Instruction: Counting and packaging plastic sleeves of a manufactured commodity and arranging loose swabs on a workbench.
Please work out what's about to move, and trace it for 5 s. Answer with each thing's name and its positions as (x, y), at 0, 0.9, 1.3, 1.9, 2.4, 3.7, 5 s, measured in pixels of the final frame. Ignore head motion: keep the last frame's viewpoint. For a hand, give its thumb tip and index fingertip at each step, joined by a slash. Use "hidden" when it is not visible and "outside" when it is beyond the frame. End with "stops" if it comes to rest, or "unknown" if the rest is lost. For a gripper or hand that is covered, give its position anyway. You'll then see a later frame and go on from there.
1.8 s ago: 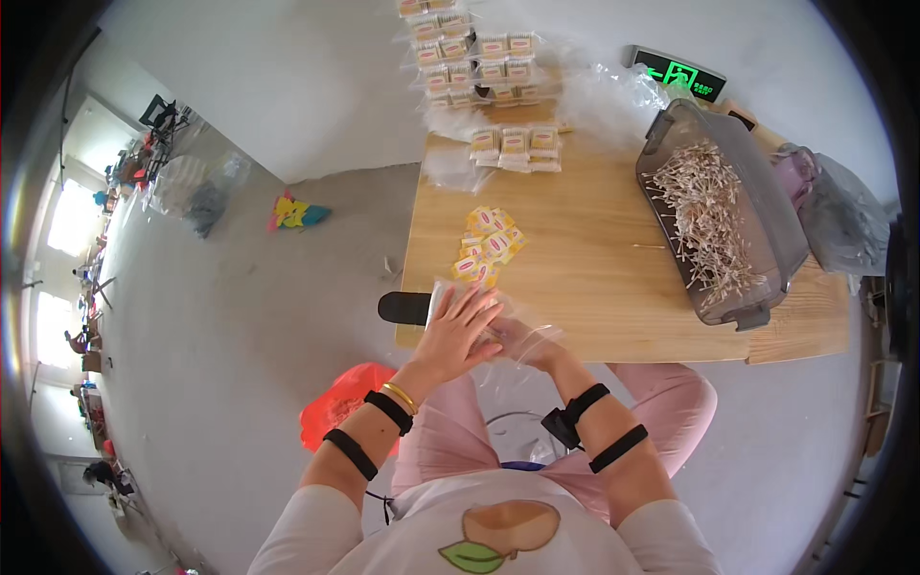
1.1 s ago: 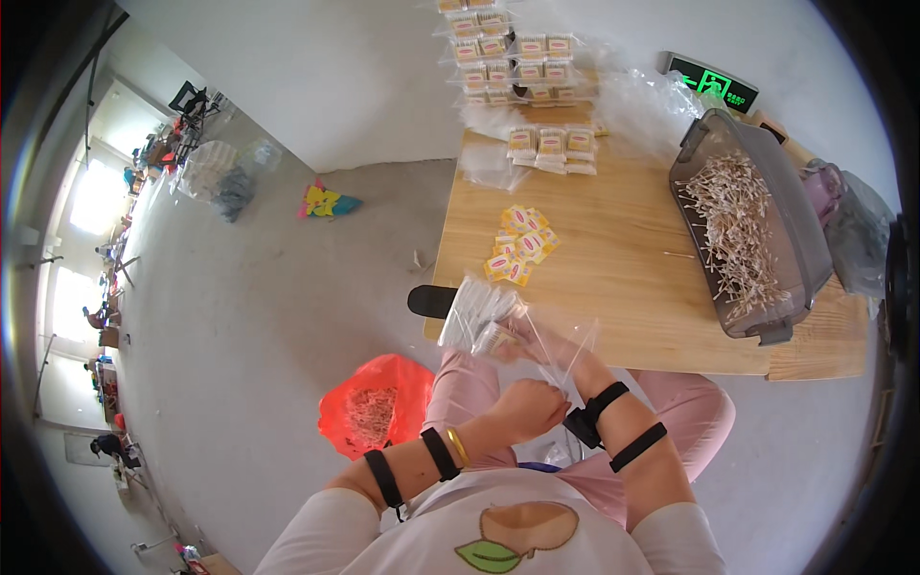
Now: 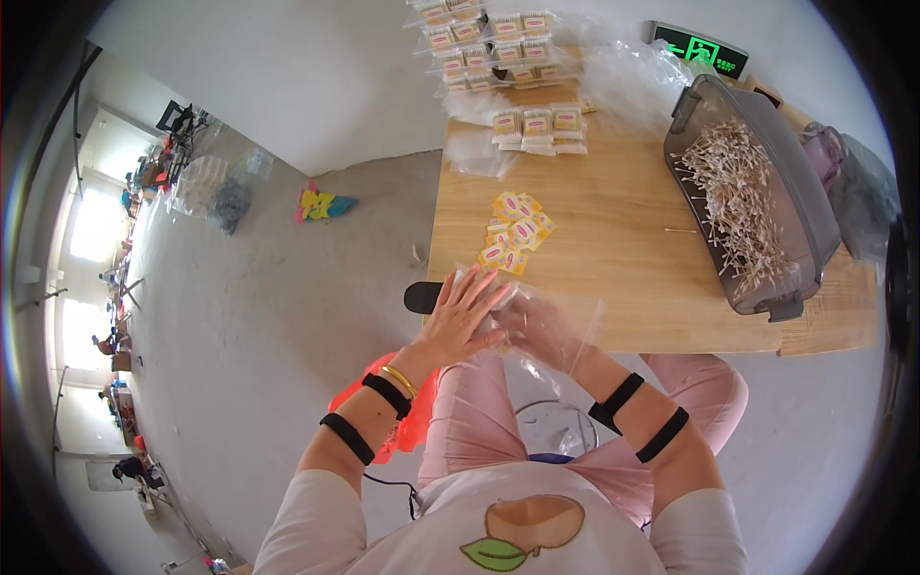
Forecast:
left hand: (502, 337)/(507, 285) (499, 325)/(510, 280) (498, 324)/(512, 281) (500, 316)/(512, 271) (501, 322)/(511, 274) (519, 317)/(525, 294) (500, 314)/(510, 293)
right hand: (506, 339)/(497, 313) (508, 336)/(507, 328) (510, 310)/(507, 293) (505, 318)/(506, 283) (505, 321)/(504, 281) (508, 327)/(506, 286) (552, 312)/(545, 295)

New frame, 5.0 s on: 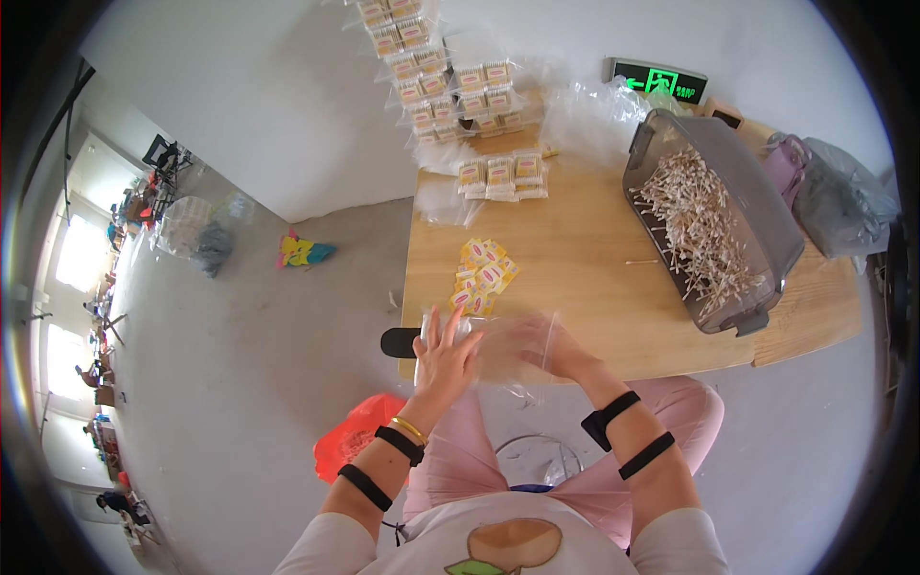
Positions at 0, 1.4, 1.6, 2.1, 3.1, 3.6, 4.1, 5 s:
bunch of cotton swab packets: (528, 170) (611, 307) (615, 326) (568, 354) (497, 340) (482, 342) hidden hidden
left hand: (470, 355)/(478, 335) (479, 359)/(482, 333) (477, 358)/(480, 332) (481, 354)/(479, 328) (493, 360)/(472, 312) (499, 368)/(478, 317) (498, 374)/(491, 326) (512, 381)/(504, 339)
right hand: (520, 350)/(512, 334) (615, 314)/(630, 296) (618, 337)/(632, 314) (560, 358)/(573, 341) (492, 347)/(492, 323) (485, 361)/(479, 328) (489, 359)/(488, 327) (505, 183)/(530, 181)

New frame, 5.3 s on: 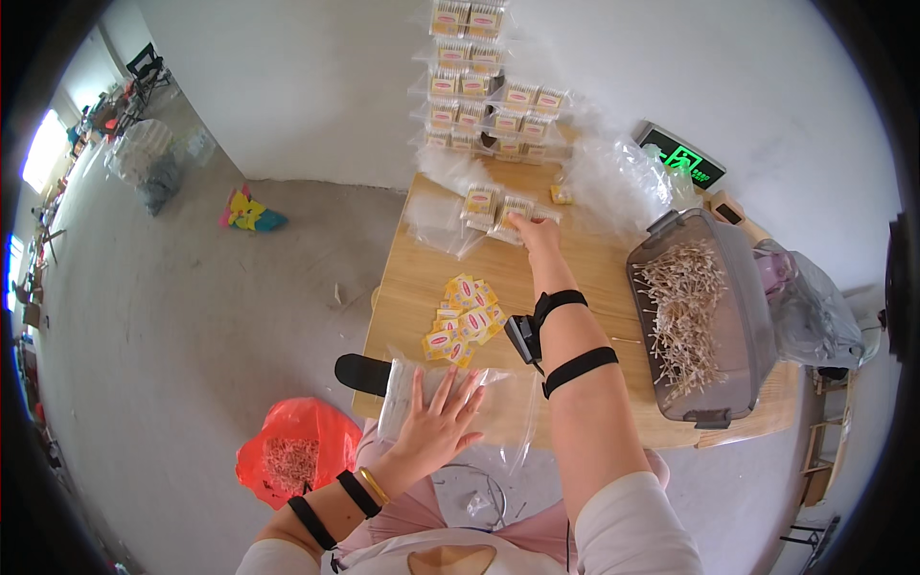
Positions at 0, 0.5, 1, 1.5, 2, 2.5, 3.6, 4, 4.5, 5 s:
large clear zip bag: (463, 407) (450, 404) (455, 401) (454, 395) (448, 401) (438, 397) (440, 404) (444, 399) (435, 399) (433, 400)
bunch of cotton swab packets: (515, 214) (521, 223) (593, 420) (530, 413) (474, 425) (447, 412) (444, 403) (448, 396) (445, 396) hidden
left hand: (481, 436)/(479, 391) (478, 431)/(476, 387) (472, 420)/(473, 379) (467, 415)/(470, 378) (472, 421)/(478, 380) (485, 463)/(464, 454) (450, 425)/(447, 360) (447, 415)/(452, 358) (447, 416)/(462, 360) (444, 409)/(460, 374)
right hand: (506, 210)/(521, 219) (522, 227)/(529, 237) (584, 417)/(603, 405) (514, 411)/(523, 397) (455, 428)/(451, 405) (448, 424)/(435, 399) (429, 430)/(428, 407) (444, 415)/(442, 397) (445, 413)/(443, 399) (437, 415)/(450, 381)

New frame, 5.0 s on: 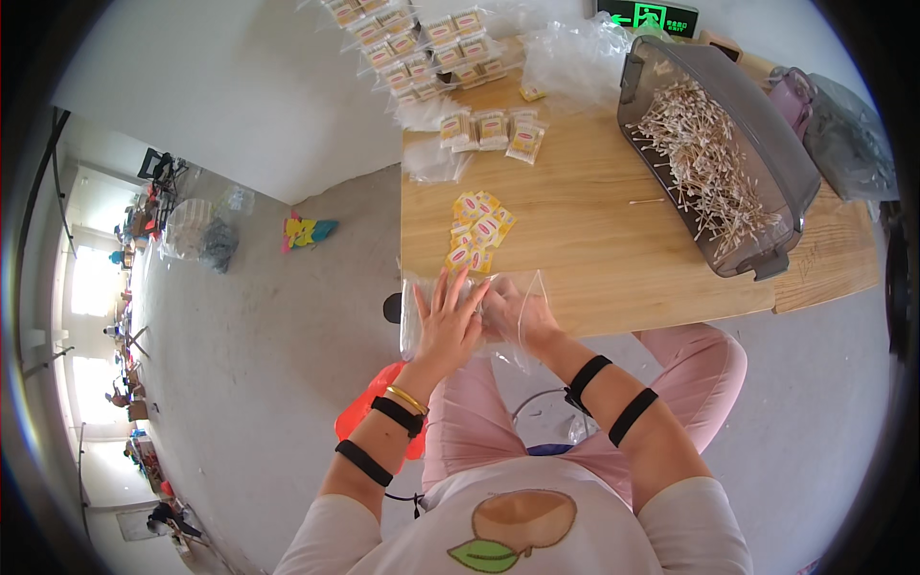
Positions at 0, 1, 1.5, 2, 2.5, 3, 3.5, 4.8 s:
bunch of cotton swab packets: (525, 141) (525, 141) (525, 141) (525, 141) (530, 141) (542, 126) (622, 251) (503, 293)
left hand: (481, 319)/(484, 281) (490, 318)/(489, 282) (502, 314)/(504, 275) (512, 311)/(502, 276) (513, 321)/(502, 284) (521, 321)/(511, 283) (510, 315)/(499, 276) (505, 308)/(492, 267)
right hand: (486, 331)/(489, 295) (497, 327)/(493, 293) (496, 314)/(489, 287) (599, 233)/(598, 240) (539, 135)/(554, 138) (535, 131)/(551, 129) (627, 267)/(644, 242) (500, 301)/(500, 271)

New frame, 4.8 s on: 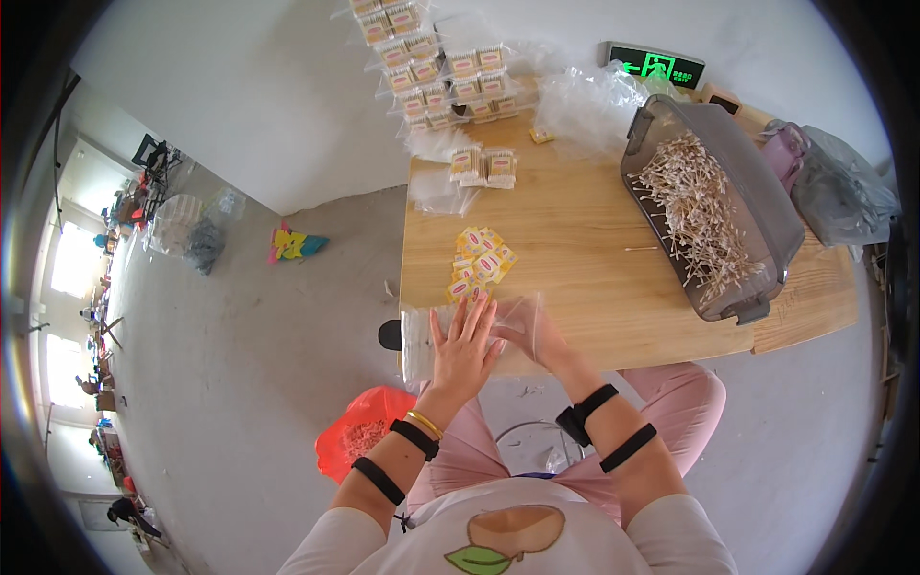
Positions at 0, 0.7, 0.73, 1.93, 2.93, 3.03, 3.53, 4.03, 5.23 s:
bunch of cotton swab packets: (500, 167) (500, 167) (500, 167) (500, 167) (522, 175) (523, 176) (573, 297) (509, 353) (486, 357)
left hand: (500, 342)/(491, 302) (516, 344)/(515, 314) (517, 340)/(516, 314) (499, 350)/(504, 313) (519, 353)/(510, 322) (511, 351)/(501, 321) (505, 341)/(499, 315) (495, 331)/(496, 312) (533, 388)/(522, 391)
right hand: (494, 335)/(495, 306) (493, 328)/(487, 309) (496, 323)/(488, 308) (497, 333)/(499, 308) (517, 171)/(532, 175) (517, 177)/(531, 180) (576, 309)/(591, 293) (503, 361)/(506, 346) (483, 365)/(473, 339)

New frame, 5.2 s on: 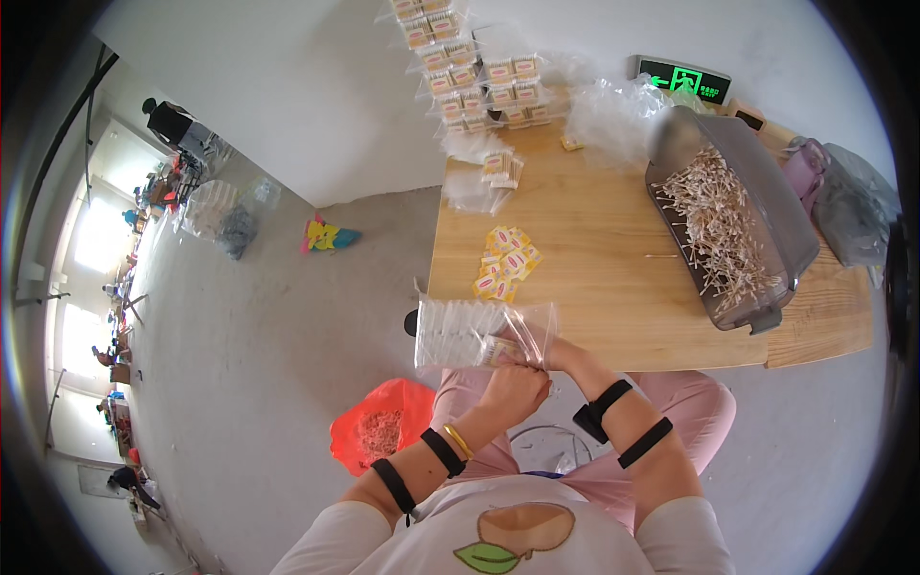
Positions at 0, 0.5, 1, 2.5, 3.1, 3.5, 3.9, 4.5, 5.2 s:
bunch of cotton swab packets: (497, 167) (497, 167) (497, 167) (497, 167) (497, 167) (497, 167) (497, 167) (492, 167) (580, 326)
left hand: (547, 385)/(536, 387) (546, 390)/(535, 389) (505, 362)/(500, 309) (501, 347)/(501, 303) (508, 346)/(513, 304) (512, 348)/(515, 308) (521, 350)/(521, 310) (525, 355)/(522, 313) (530, 348)/(514, 302)
right hand: (500, 359)/(492, 334) (504, 359)/(502, 335) (509, 353)/(503, 343) (502, 359)/(502, 348) (507, 355)/(495, 336) (526, 357)/(533, 348) (518, 171)/(534, 175) (493, 169)/(513, 172) (578, 341)/(595, 323)

